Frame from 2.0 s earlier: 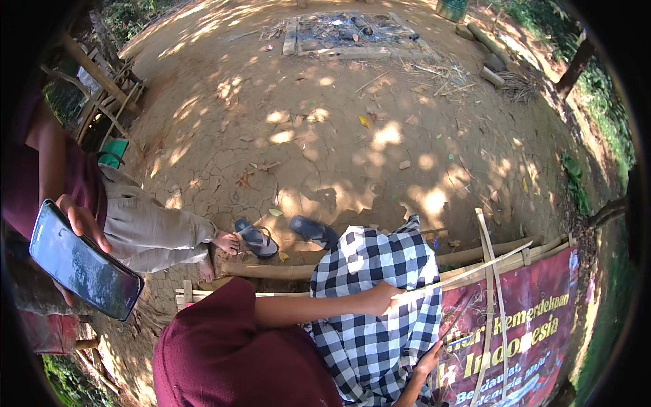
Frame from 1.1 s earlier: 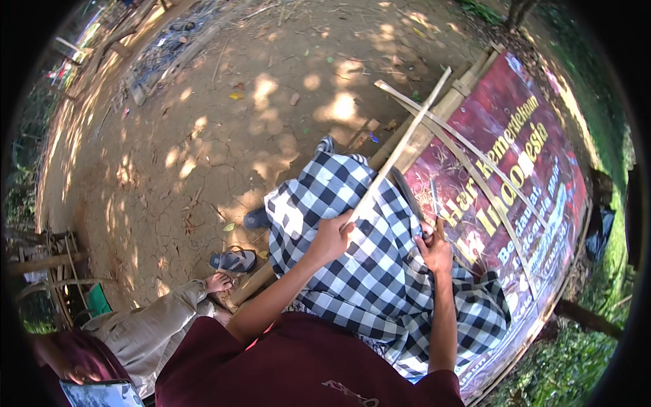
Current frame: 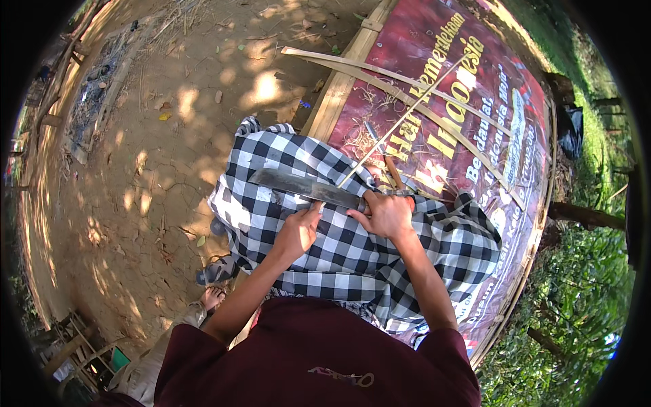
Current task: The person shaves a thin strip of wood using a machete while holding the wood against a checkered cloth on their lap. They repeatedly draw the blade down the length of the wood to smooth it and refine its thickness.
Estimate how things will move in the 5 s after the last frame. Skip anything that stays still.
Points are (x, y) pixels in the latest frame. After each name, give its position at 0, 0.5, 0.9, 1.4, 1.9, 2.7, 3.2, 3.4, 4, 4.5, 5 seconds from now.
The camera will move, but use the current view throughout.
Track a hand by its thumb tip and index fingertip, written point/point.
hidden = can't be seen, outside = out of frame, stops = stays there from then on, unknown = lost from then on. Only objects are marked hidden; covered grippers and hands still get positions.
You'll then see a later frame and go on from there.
thin pale wood strip: (392, 129) (392, 134) (394, 135) (378, 132) (390, 138) (399, 120) (394, 140) (399, 156) (334, 196) (338, 178) (294, 164)
machete: (320, 191) (342, 186) (360, 166) (379, 152) (337, 199) (389, 157) (421, 134) (344, 183) (358, 154) (336, 109) (334, 49)
left hand: (312, 221)/(318, 204) (322, 216)/(325, 203) (320, 218)/(324, 203) (318, 210)/(320, 196) (328, 212)/(328, 205) (327, 207)/(331, 192) (317, 222)/(317, 217) (337, 218)/(334, 222) (318, 222)/(316, 219) (318, 223)/(323, 202) (264, 307)/(203, 163)
right hand: (349, 212)/(371, 204) (366, 211)/(384, 212) (381, 197)/(398, 204) (394, 182)/(410, 188) (365, 221)/(387, 218) (406, 208)/(422, 213) (436, 180)/(442, 196) (373, 222)/(390, 219) (381, 197)/(391, 206) (357, 168)/(370, 148) (358, 140)/(384, 116)

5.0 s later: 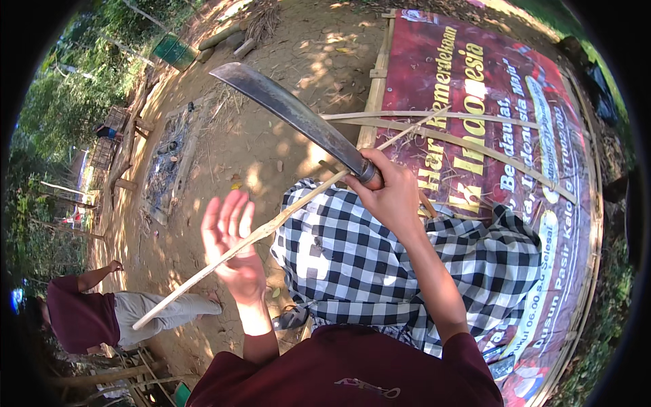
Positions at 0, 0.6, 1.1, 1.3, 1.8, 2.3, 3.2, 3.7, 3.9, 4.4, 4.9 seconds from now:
thin pale wood strip: (300, 203) (331, 193) (340, 184) (349, 183) (334, 182) (334, 188) (344, 187) (345, 190) (351, 191) (350, 186) (346, 179)
machete: (305, 120) (364, 155) (379, 142) (399, 140) (381, 145) (365, 156) (361, 171) (365, 176) (412, 132) (408, 130) (400, 136)
left hand: (242, 263)/(225, 200) (154, 285)/(220, 292) (151, 289)/(216, 292) (163, 307)/(221, 297) (156, 278)/(208, 279) (171, 302)/(214, 291) (189, 322)/(219, 295) (193, 332)/(223, 299) (206, 333)/(231, 305) (192, 321)/(232, 298) (169, 298)/(219, 288)
right hand: (344, 178)/(359, 155) (401, 204)/(408, 204) (405, 190)/(412, 191) (423, 187)/(425, 194) (408, 193)/(413, 191) (399, 202)/(408, 199) (401, 198)/(409, 191) (407, 191)/(413, 187) (422, 177)/(425, 187) (420, 172)/(424, 184) (417, 179)/(424, 187)

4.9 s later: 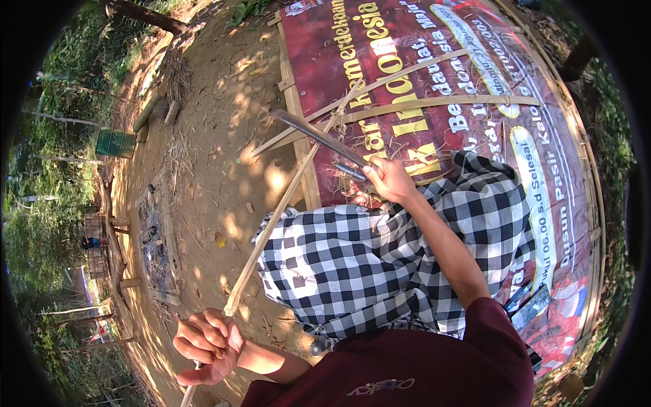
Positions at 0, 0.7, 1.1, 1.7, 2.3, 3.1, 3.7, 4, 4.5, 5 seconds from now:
thin pale wood strip: (272, 224) (285, 228) (282, 230) (289, 239) (249, 221) (235, 233) (241, 231) (245, 232) (236, 230) (232, 220)
machete: (325, 139) (342, 125) (320, 169) (359, 117) (305, 159) (319, 143) (320, 140) (323, 140) (325, 136) (297, 164)
left hand: (173, 384)/(210, 362) outside/(230, 365) outside/(235, 370) outside/(244, 375) (122, 376)/(158, 366) (101, 368)/(138, 375) (118, 401)/(148, 388) outside/(151, 392) (104, 374)/(140, 381) (125, 299)/(153, 286)
right hand: (361, 173)/(374, 175) (370, 161)/(379, 170) (356, 184)/(366, 185) (378, 148)/(384, 160) (343, 186)/(357, 189) (343, 180)/(355, 187) (348, 172)/(360, 185) (354, 173)/(364, 177) (346, 172)/(354, 181) (336, 189)/(348, 196)

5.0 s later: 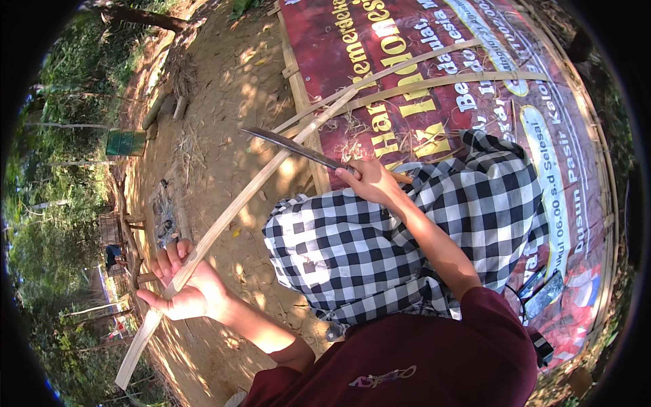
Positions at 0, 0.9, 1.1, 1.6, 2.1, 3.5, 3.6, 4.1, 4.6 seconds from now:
thin pale wood strip: (234, 209) (255, 226) (259, 226) (251, 233) (247, 233) (250, 230) (246, 230) (249, 232) (253, 227)
machete: (299, 150) (290, 167) (316, 134) (334, 137) (308, 159) (313, 154) (309, 157) (310, 155) (328, 143)
left hand: (133, 291)/(159, 278) (165, 300)/(205, 307) (166, 310)/(209, 312) (134, 334)/(170, 341) (137, 321)/(170, 327) (148, 298)/(181, 308) (148, 299)/(180, 310) (147, 302)/(181, 310) (151, 304)/(186, 311)
right hand: (339, 172)/(353, 179) (330, 189)/(340, 186) (348, 162)/(363, 171) (359, 163)/(370, 175) (340, 186)/(355, 193) (343, 179)/(355, 183) (338, 189)/(353, 192) (345, 174)/(359, 178) (354, 168)/(368, 175)

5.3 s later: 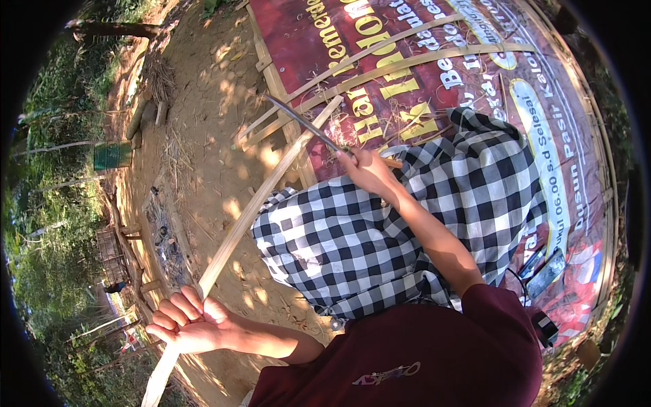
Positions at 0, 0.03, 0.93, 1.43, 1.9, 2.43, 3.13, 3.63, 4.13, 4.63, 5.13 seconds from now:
thin pale wood strip: (240, 226) (240, 225) (255, 229) (251, 227) (243, 229) (244, 229) (241, 231) (242, 232) (246, 225) (244, 226) (245, 231)
machete: (310, 126) (294, 133) (332, 117) (318, 120) (290, 140) (277, 160) (304, 130) (299, 135) (284, 149) (292, 130) (332, 104)
left hand: (142, 328)/(178, 329) (141, 327)/(178, 329) (164, 361)/(205, 347) (158, 350)/(197, 342) (152, 337)/(188, 334) stops
right hand: (340, 155)/(354, 166) (331, 162)/(346, 170) (359, 142)/(377, 156) (349, 150)/(365, 165) (329, 174)/(344, 178) (327, 174)/(343, 175) (338, 155)/(355, 169) (335, 165)/(351, 173) (331, 168)/(345, 171) (332, 149)/(345, 158) (350, 127)/(365, 146)

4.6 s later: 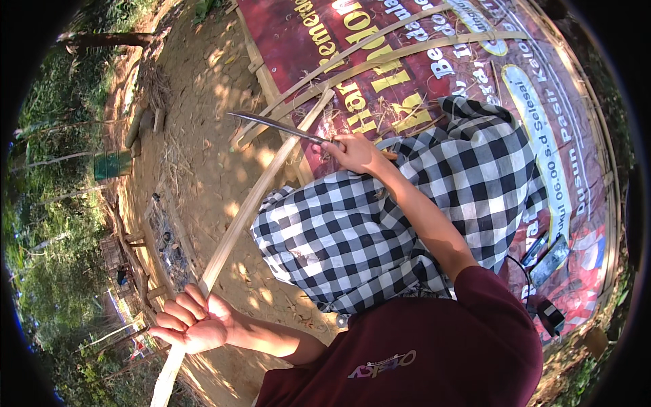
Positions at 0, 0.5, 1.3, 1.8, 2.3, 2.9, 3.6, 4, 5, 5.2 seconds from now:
thin pale wood strip: (239, 222) (240, 226) (229, 220) (219, 215) (217, 214) (217, 217) (220, 217) (222, 222) (269, 230) (287, 217)
machete: (285, 128) (323, 101) (326, 105) (319, 108) (309, 121) (342, 104) (349, 105) (352, 114) (336, 112) (321, 96)
left hand: (147, 333)/(184, 331) (148, 330)/(187, 328) (139, 307)/(171, 311) (129, 297)/(159, 302) (125, 294)/(156, 300) (128, 296)/(160, 302) (128, 296)/(158, 305) (128, 305)/(154, 314) (230, 282)/(239, 268) (249, 277)/(255, 267)
right hand: (324, 145)/(339, 153) (341, 122)/(358, 140) (348, 125)/(360, 139) (342, 129)/(358, 141) (343, 135)/(360, 142) (356, 125)/(369, 132) (365, 124)/(386, 132) (364, 135)/(385, 141) (358, 137)/(377, 144) (335, 147)/(352, 147)

